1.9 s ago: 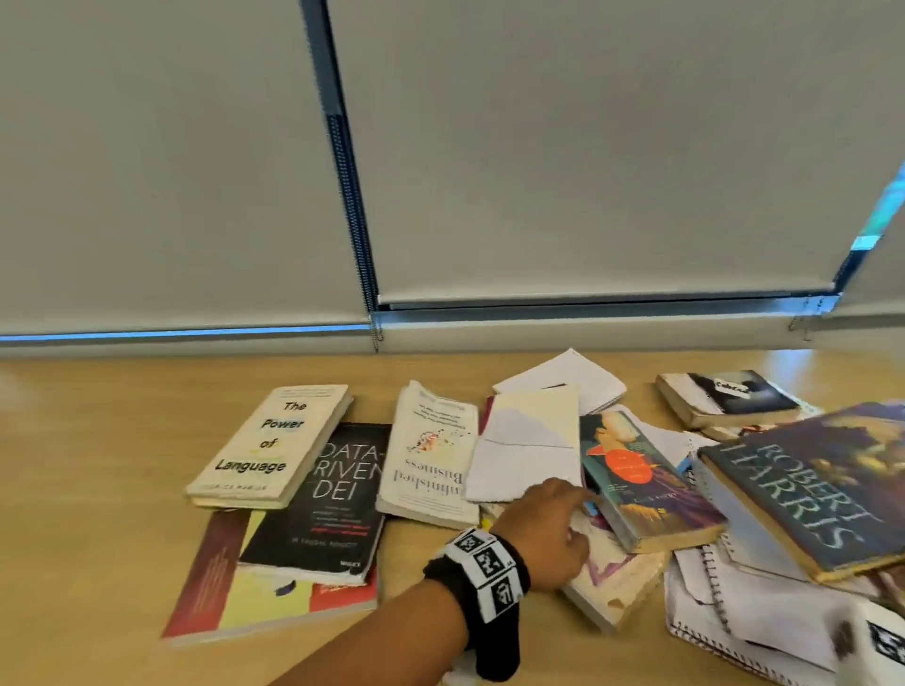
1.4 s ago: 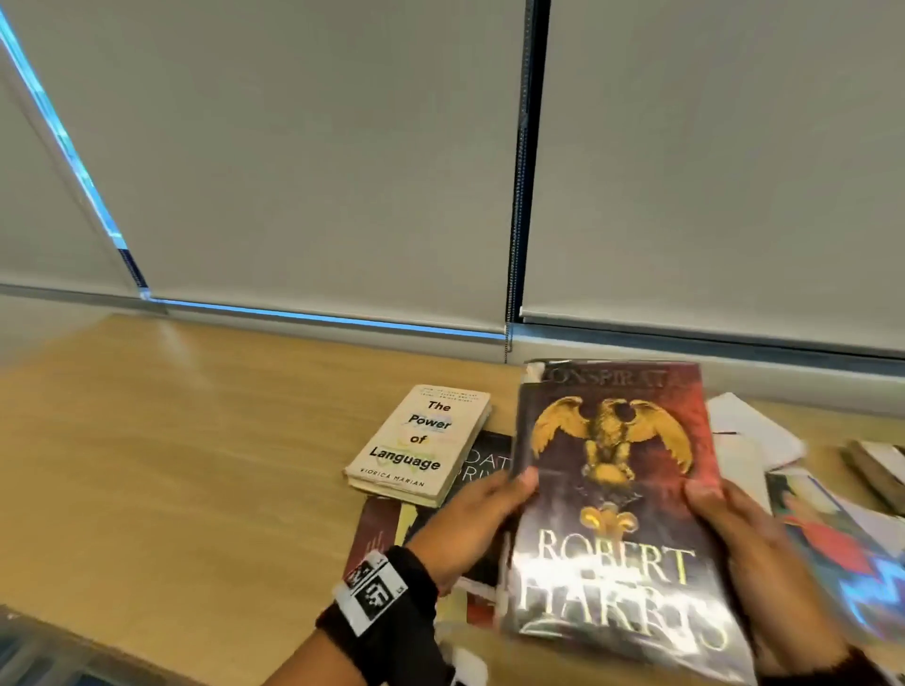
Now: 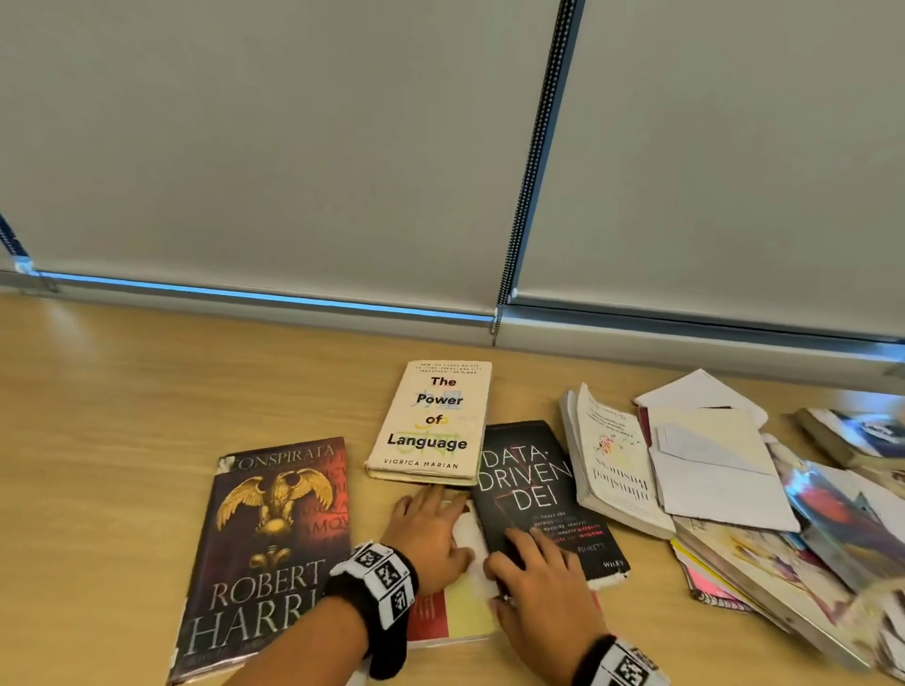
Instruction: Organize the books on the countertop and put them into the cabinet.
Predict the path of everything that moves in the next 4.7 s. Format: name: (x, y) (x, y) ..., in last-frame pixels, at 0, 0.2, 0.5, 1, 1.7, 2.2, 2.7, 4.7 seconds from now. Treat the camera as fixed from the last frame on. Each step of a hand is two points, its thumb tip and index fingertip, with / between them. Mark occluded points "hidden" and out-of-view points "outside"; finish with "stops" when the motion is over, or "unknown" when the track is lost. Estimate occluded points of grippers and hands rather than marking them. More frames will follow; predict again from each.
red and yellow Anti-Korupsyon manual: (455, 601) (474, 596) (502, 615) (508, 619) (548, 631) (622, 637) (751, 599) (538, 508)
black Data-Driven DEI book: (540, 498) (540, 493) (528, 499) (517, 488) (465, 485) stops
left hand: (469, 548)/(465, 487) (482, 563)/(463, 501) (502, 596)/(466, 535) (495, 618)/(452, 562) (529, 630)/(493, 583) (586, 655)/(586, 654) (606, 582)/(597, 592) unknown
right hand: (492, 667)/(496, 607) (533, 678)/(527, 621) (538, 646)/(540, 611) (567, 565)/(539, 513) (573, 638)/(610, 584) (653, 658)/(645, 648) (790, 609)/(771, 568) unknown

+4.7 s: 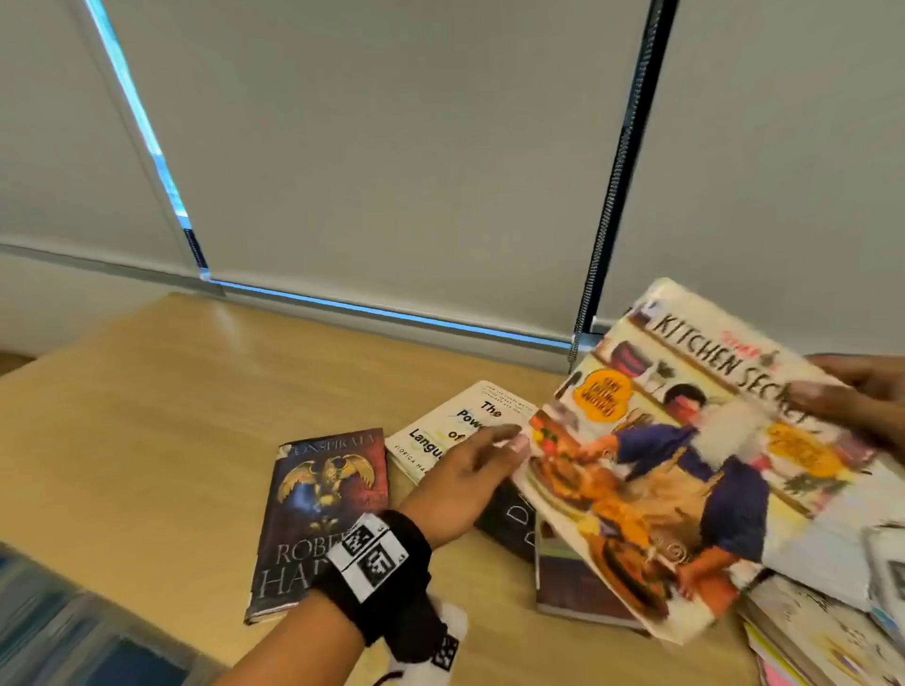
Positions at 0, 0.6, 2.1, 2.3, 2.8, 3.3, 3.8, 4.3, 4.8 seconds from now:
cream The Power of Language book: (455, 429) (455, 429) (455, 429) (455, 429) (490, 407) (579, 451) (377, 437) (311, 486) (295, 487)
colorful Kitchen Secrets cookbook: hidden (316, 497) (326, 495) (386, 464) stops

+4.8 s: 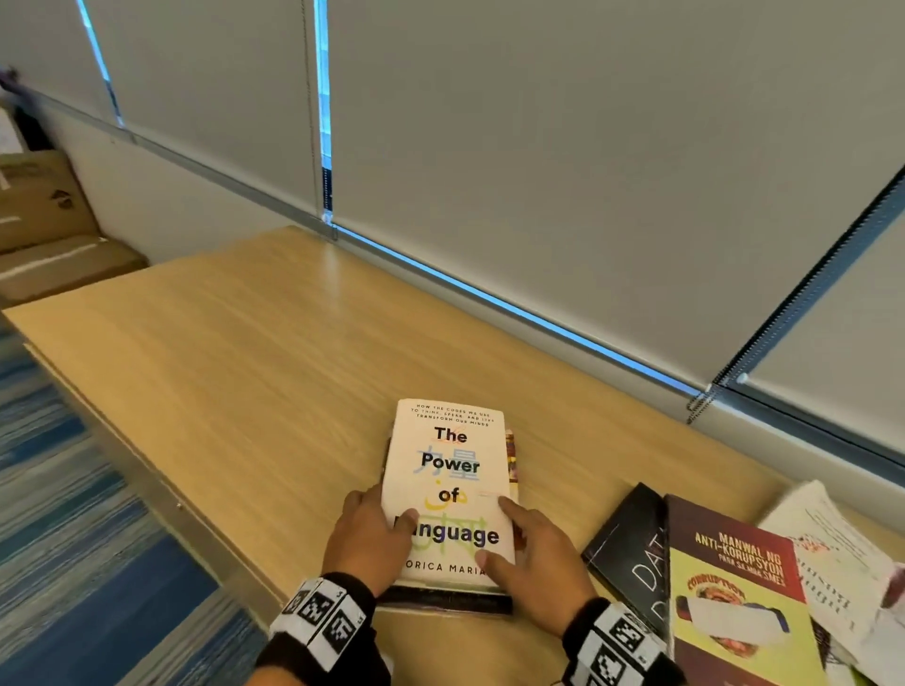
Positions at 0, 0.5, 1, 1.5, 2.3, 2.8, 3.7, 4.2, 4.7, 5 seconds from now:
Robert Harris Conspirata hardcover book: (450, 601) (450, 601) (450, 601) (450, 601) (450, 601) (450, 601) (450, 601) (443, 607) (534, 662) (537, 664)
red and yellow Anti-Korupsyon manual: (738, 601) (738, 601) (738, 620) (756, 633) (791, 667) stops
black Data-Driven DEI book: (633, 554) (633, 554) (656, 553) (643, 562) (665, 538) (504, 492) (450, 477) (453, 483) (575, 537) (589, 546)
cream The Power of Language book: (448, 491) (462, 494) (518, 512) (518, 512) (518, 512) (518, 512) (518, 512) (448, 582) (551, 643) (553, 645)
colorful Kitchen Secrets cookbook: (512, 464) (512, 464) (512, 464) (512, 464) hidden hidden hidden (520, 460) (658, 547) (678, 565)
left hand: (411, 505)/(397, 488) (427, 506)/(391, 466) (666, 568)/(634, 540) (638, 549)/(604, 537) (645, 430)/(641, 425) (454, 498)/(455, 457) (410, 523)/(398, 470) (424, 521)/(420, 488) (533, 570)/(534, 527) (545, 578)/(547, 536)
right hand: (476, 550)/(498, 490) (489, 552)/(508, 495) (714, 650)/(803, 639) (752, 678)/(811, 640) (782, 614)/(808, 556) (544, 482)/(542, 464) (463, 481)/(493, 463) (473, 503)/(500, 477) (591, 568)/(613, 550) (621, 580)/(645, 565)

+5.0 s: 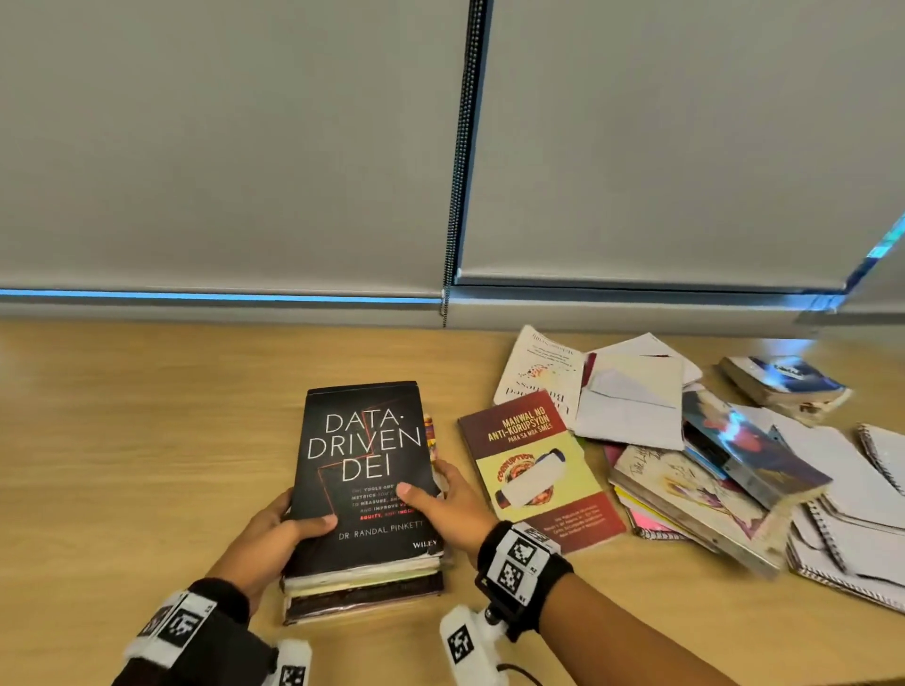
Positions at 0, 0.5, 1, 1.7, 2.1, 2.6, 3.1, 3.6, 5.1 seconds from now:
Robert Harris Conspirata hardcover book: (365, 598) (362, 597) (362, 597) (362, 597) (362, 597) (362, 597) (362, 597) (373, 600) outside
red and yellow Anti-Korupsyon manual: (534, 474) (526, 477) (512, 471) (371, 449) (347, 454) (350, 456) (353, 458) (360, 459) (614, 654)
black Data-Driven DEI book: (363, 477) (349, 557) (349, 557) (349, 557) (349, 557) (349, 557) (349, 557) (371, 560) outside
cream The Power of Language book: (361, 576) (357, 574) (357, 574) (357, 574) (357, 574) (357, 574) (357, 574) (374, 577) outside
colorful Kitchen Secrets cookbook: (431, 446) (439, 475) (439, 475) hidden hidden hidden hidden hidden hidden
left hand: (334, 529)/(330, 491) (346, 515)/(327, 479) (346, 516)/(324, 482) (303, 483)/(304, 460) (303, 480)/(311, 463) (307, 478)/(300, 451) (312, 477)/(302, 458) (328, 486)/(327, 487) outside
right hand: (396, 486)/(422, 460) (533, 482)/(572, 449) (527, 436)/(538, 438) (418, 421)/(410, 419) (394, 430)/(387, 430) (396, 424)/(391, 422) (396, 430)/(416, 420) (397, 468)/(421, 469) (664, 678)/(636, 652)

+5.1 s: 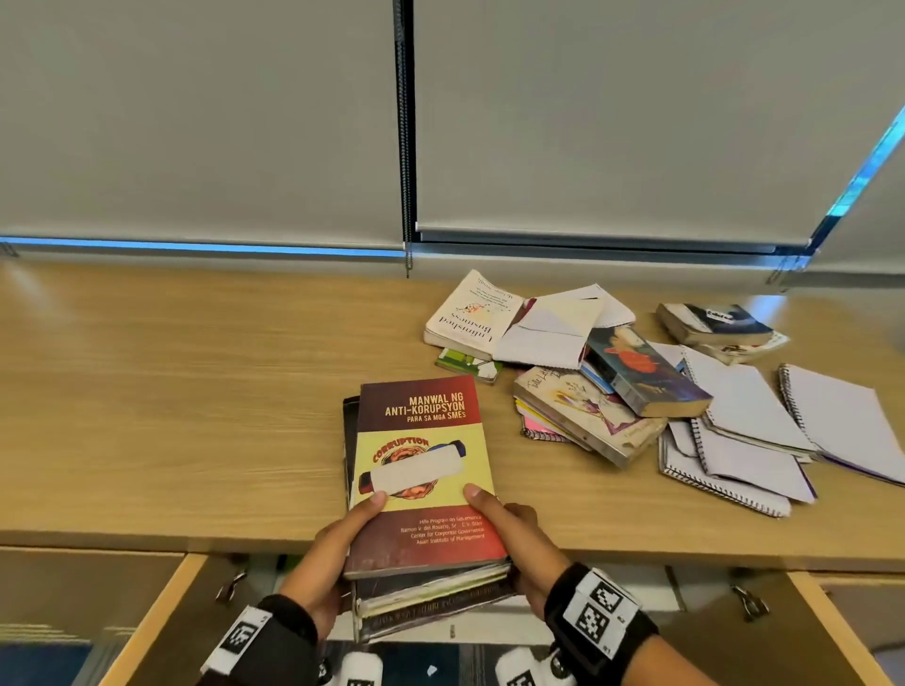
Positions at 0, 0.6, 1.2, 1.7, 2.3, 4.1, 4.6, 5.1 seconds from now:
Robert Harris Conspirata hardcover book: (433, 614) (500, 663) hidden hidden hidden hidden hidden hidden
red and yellow Anti-Korupsyon manual: (421, 470) (487, 507) (493, 575) (498, 633) outside hidden hidden hidden
black Data-Driven DEI book: (424, 580) (501, 629) (505, 559) (507, 507) hidden hidden hidden hidden
cream The Power of Language book: (427, 593) (499, 643) hidden hidden hidden hidden hidden hidden
left hand: (389, 501)/(404, 511) (453, 537)/(466, 543) unknown
right hand: (462, 493)/(487, 509) (539, 500)/(519, 510) unknown

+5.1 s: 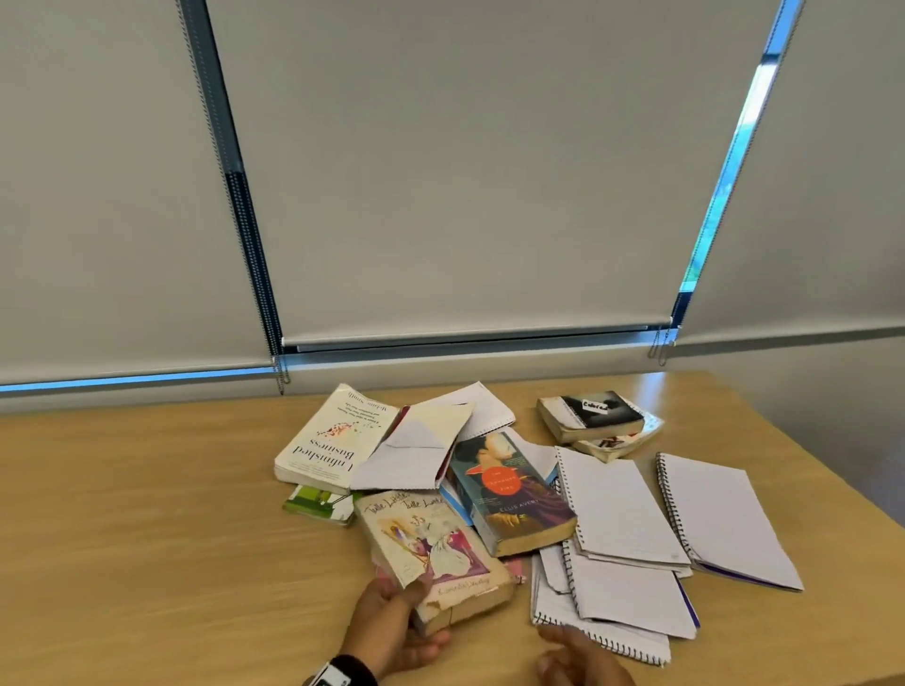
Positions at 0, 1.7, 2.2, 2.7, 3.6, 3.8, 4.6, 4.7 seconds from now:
cream Tulle Little, Tulle Late paperback: (431, 554) (226, 627) (160, 579) hidden hidden hidden hidden hidden
teal Teahouse Fire paperback with orange circle: (509, 489) (331, 541) (284, 623) (295, 634) (292, 610) stops
white Unfinished Business paperback: (337, 437) (337, 437) (337, 437) (337, 437) (345, 437) (347, 439) (184, 452) (177, 491)
left hand: (439, 582)/(423, 592) (242, 676)/(243, 619) (219, 651)/(254, 637) (206, 666)/(215, 590) (336, 458)/(308, 451) (330, 460)/(313, 454) (165, 392)/(155, 340) (127, 443)/(111, 407)
right hand: (554, 667)/(534, 629) (264, 585)/(266, 549) (190, 625)/(235, 578) (249, 597)/(321, 553) unknown

